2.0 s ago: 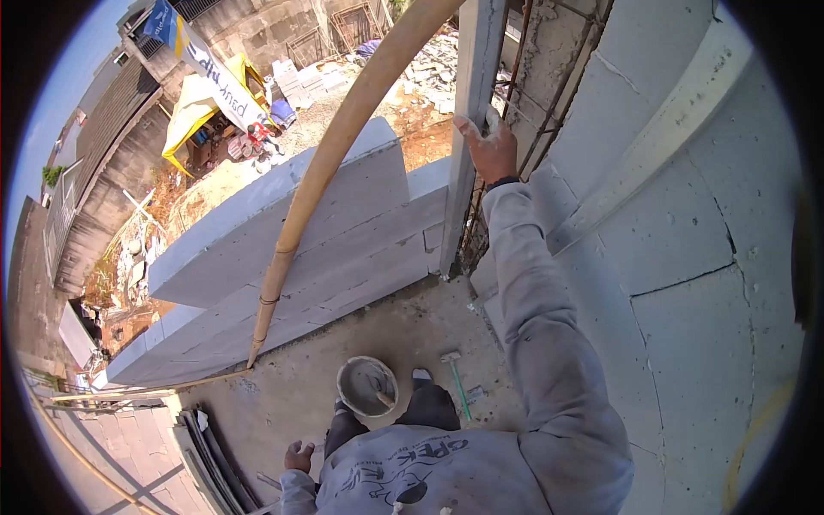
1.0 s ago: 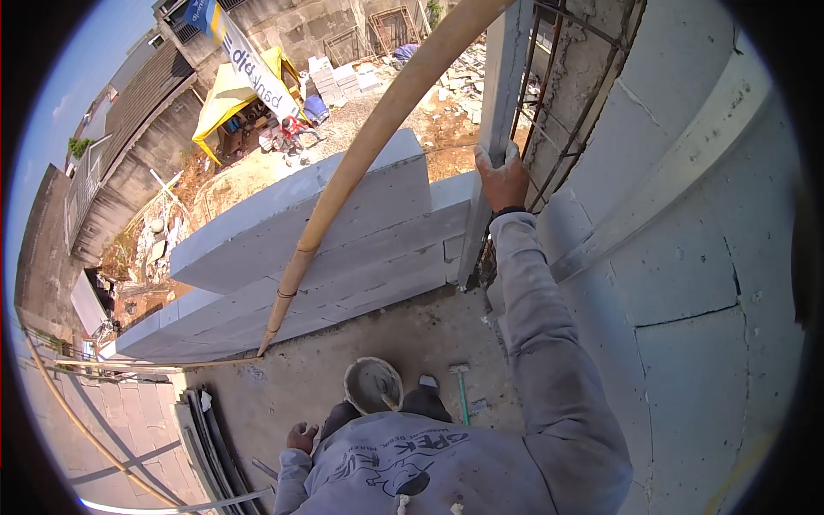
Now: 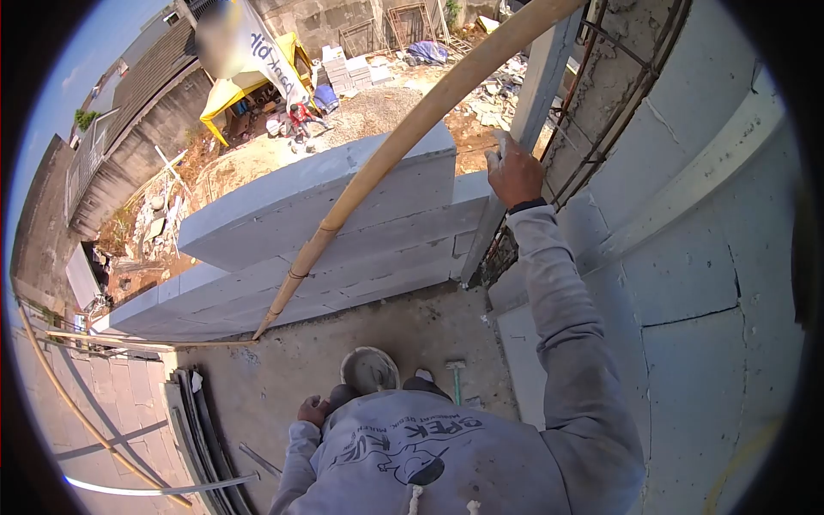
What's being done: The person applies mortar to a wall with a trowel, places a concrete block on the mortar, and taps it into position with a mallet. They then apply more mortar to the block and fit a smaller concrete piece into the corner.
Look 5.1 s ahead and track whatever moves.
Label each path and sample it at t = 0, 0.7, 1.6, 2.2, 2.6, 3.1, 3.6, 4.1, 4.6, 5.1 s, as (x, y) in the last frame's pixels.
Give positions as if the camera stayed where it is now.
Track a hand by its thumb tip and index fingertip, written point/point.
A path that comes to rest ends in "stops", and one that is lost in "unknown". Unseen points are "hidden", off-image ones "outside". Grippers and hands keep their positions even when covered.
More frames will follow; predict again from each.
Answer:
right hand: (491, 156)/(498, 140) (492, 173)/(493, 173) (484, 141)/(486, 136) (480, 152)/(484, 147) (486, 144)/(494, 131) (530, 146)/(544, 141) (506, 155)/(521, 151) (504, 153)/(520, 149) (491, 209)/(513, 204) (467, 231)/(474, 237)

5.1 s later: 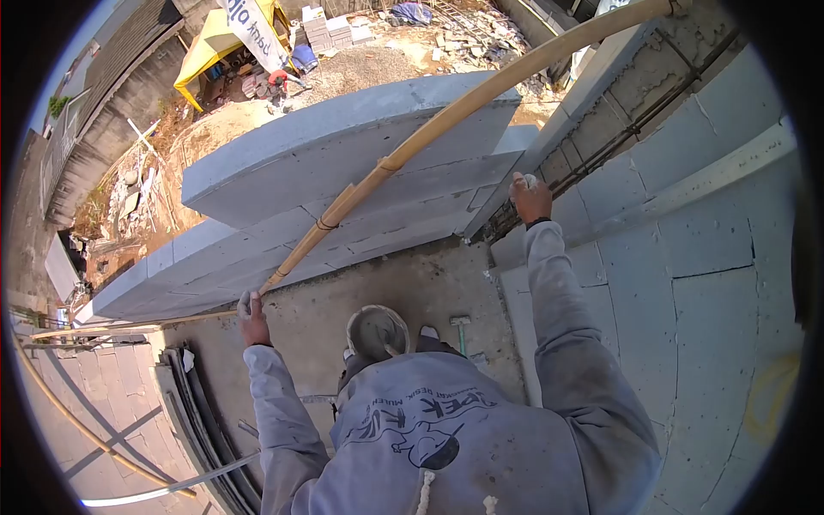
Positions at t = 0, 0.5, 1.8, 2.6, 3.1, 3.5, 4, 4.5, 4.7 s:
green-handled mallet: (462, 336) (472, 336) (481, 328) (413, 148) (415, 148) (408, 136) (414, 143) (417, 118) (414, 133)
left hand: (255, 295)/(251, 294) (329, 365)/(322, 358) (239, 121)/(254, 87) (311, 124)/(331, 146) (317, 150)/(334, 168) (320, 156)/(338, 172) (297, 107)/(328, 116) (300, 111)/(341, 110) (297, 108)/(340, 111)
right hand: (515, 181)/(518, 188) (477, 359)/(484, 358) (462, 342)/(460, 351) (350, 120)/(343, 147) (350, 117)/(347, 145) (350, 107)/(346, 135) (354, 115)/(349, 143) (341, 86)/(336, 116) (356, 99)/(351, 129)

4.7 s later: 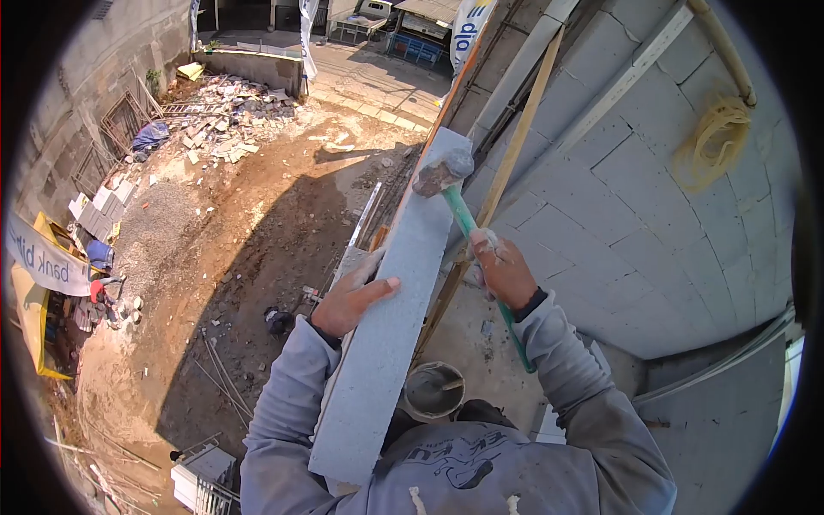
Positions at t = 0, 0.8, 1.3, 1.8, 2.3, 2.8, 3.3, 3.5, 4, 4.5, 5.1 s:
green-handled mallet: (466, 224) (440, 225) (451, 219) (453, 219) (424, 234) (441, 223) (423, 245) (460, 260) (489, 342) (487, 370) (478, 369)
left hand: (394, 283)/(389, 255) (396, 282)/(398, 255) (398, 280)/(399, 253) (397, 282)/(399, 257) (400, 283)/(399, 258) (398, 283)/(395, 258) (405, 284)/(399, 258) (404, 283)/(398, 260) (399, 284)/(384, 269) (318, 479)/(277, 474) (475, 494)/(452, 505)
right hand: (485, 230)/(480, 256) (470, 243)/(471, 264) (488, 238)/(487, 262) (505, 239)/(494, 266) (474, 254)/(474, 276) (498, 247)/(490, 271) (483, 274)/(478, 291) (514, 294)/(510, 299) (513, 361)/(521, 368) (506, 384)/(507, 383) (500, 361)/(499, 359)

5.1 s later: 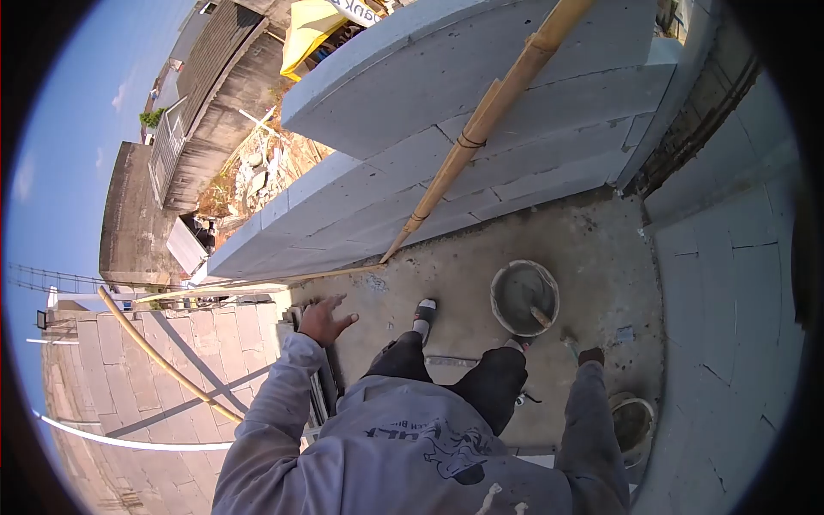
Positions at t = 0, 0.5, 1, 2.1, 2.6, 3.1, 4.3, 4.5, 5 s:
left hand: (354, 318)/(340, 298) (324, 366)/(325, 361) (307, 374)/(315, 376) (282, 382)/(282, 379) (293, 334)/(299, 328) (351, 350)/(350, 350) (384, 337)/(382, 338) stops
right hand: (585, 353)/(587, 353) (548, 336)/(553, 333) (384, 287)/(386, 284) (362, 363)/(371, 363) (438, 407)/(445, 408) (527, 315)/(532, 314) (510, 312)/(514, 316) (510, 335)/(524, 334) (513, 346)/(524, 347)

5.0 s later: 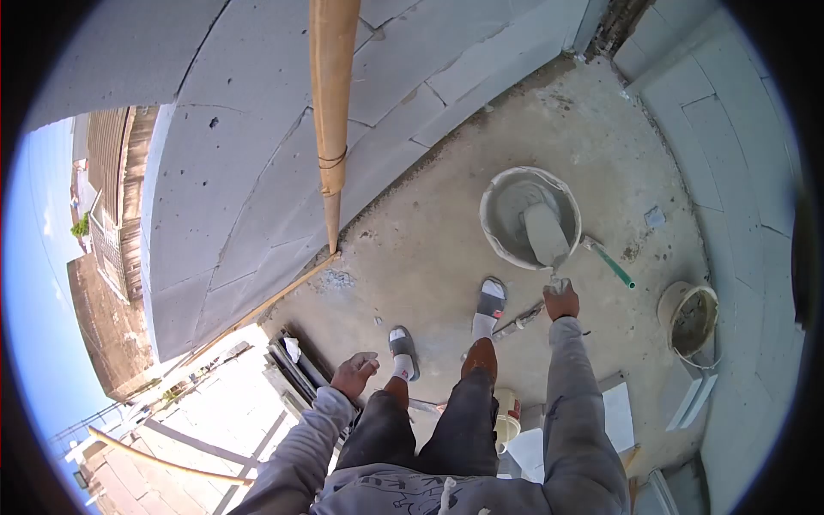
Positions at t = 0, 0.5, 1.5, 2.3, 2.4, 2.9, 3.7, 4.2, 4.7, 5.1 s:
wooden-handled trowel: (548, 245) (553, 259) (134, 349) (148, 368) (147, 371) (152, 375) (152, 357) (149, 354) (146, 353) (146, 365)
left hand: (374, 363)/(372, 357) (342, 389)/(338, 367) (266, 434)/(273, 431) (260, 422)/(273, 420) (259, 423)/(271, 422) (255, 430)/(264, 429) (237, 406)/(244, 405) (241, 407)/(249, 407) (236, 408)/(244, 407) (240, 418)/(249, 417)
right hand: (549, 289)/(562, 284) (553, 324)/(562, 324) (135, 368)/(139, 366) (149, 378)/(147, 366) (149, 380)/(146, 370) (154, 381)/(151, 372) (151, 373)/(144, 361) (148, 371)/(143, 360) (148, 368)/(142, 357) (149, 375)/(145, 366)

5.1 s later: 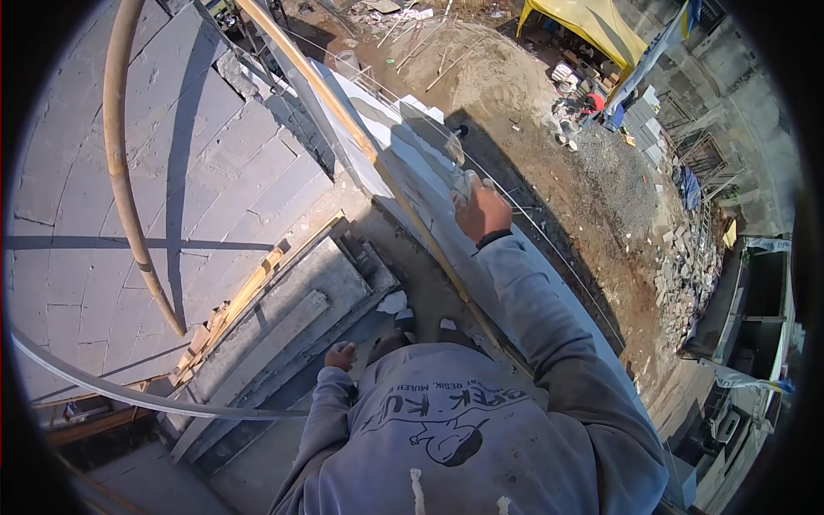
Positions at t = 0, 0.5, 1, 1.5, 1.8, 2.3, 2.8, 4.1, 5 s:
wooden-handled trowel: (439, 142) (364, 102) (362, 95) (381, 96) (353, 96) (453, 134) (462, 220) (329, 118) (365, 182)
left hand: (354, 344)/(349, 344) (315, 352)/(315, 352) (308, 334)/(304, 335) (310, 339)/(308, 341) (307, 337)/(305, 339) (321, 318)/(309, 316) (330, 307)/(325, 308) (308, 346)/(306, 348) (323, 335)/(323, 339)
right hand: (457, 199)/(471, 182) (377, 114)/(389, 108) (377, 110)/(379, 109) (387, 118)/(395, 126) (361, 108)/(374, 110) (452, 175)/(461, 185) (452, 287)/(470, 278) (311, 147)/(313, 151) (398, 239)/(411, 219)

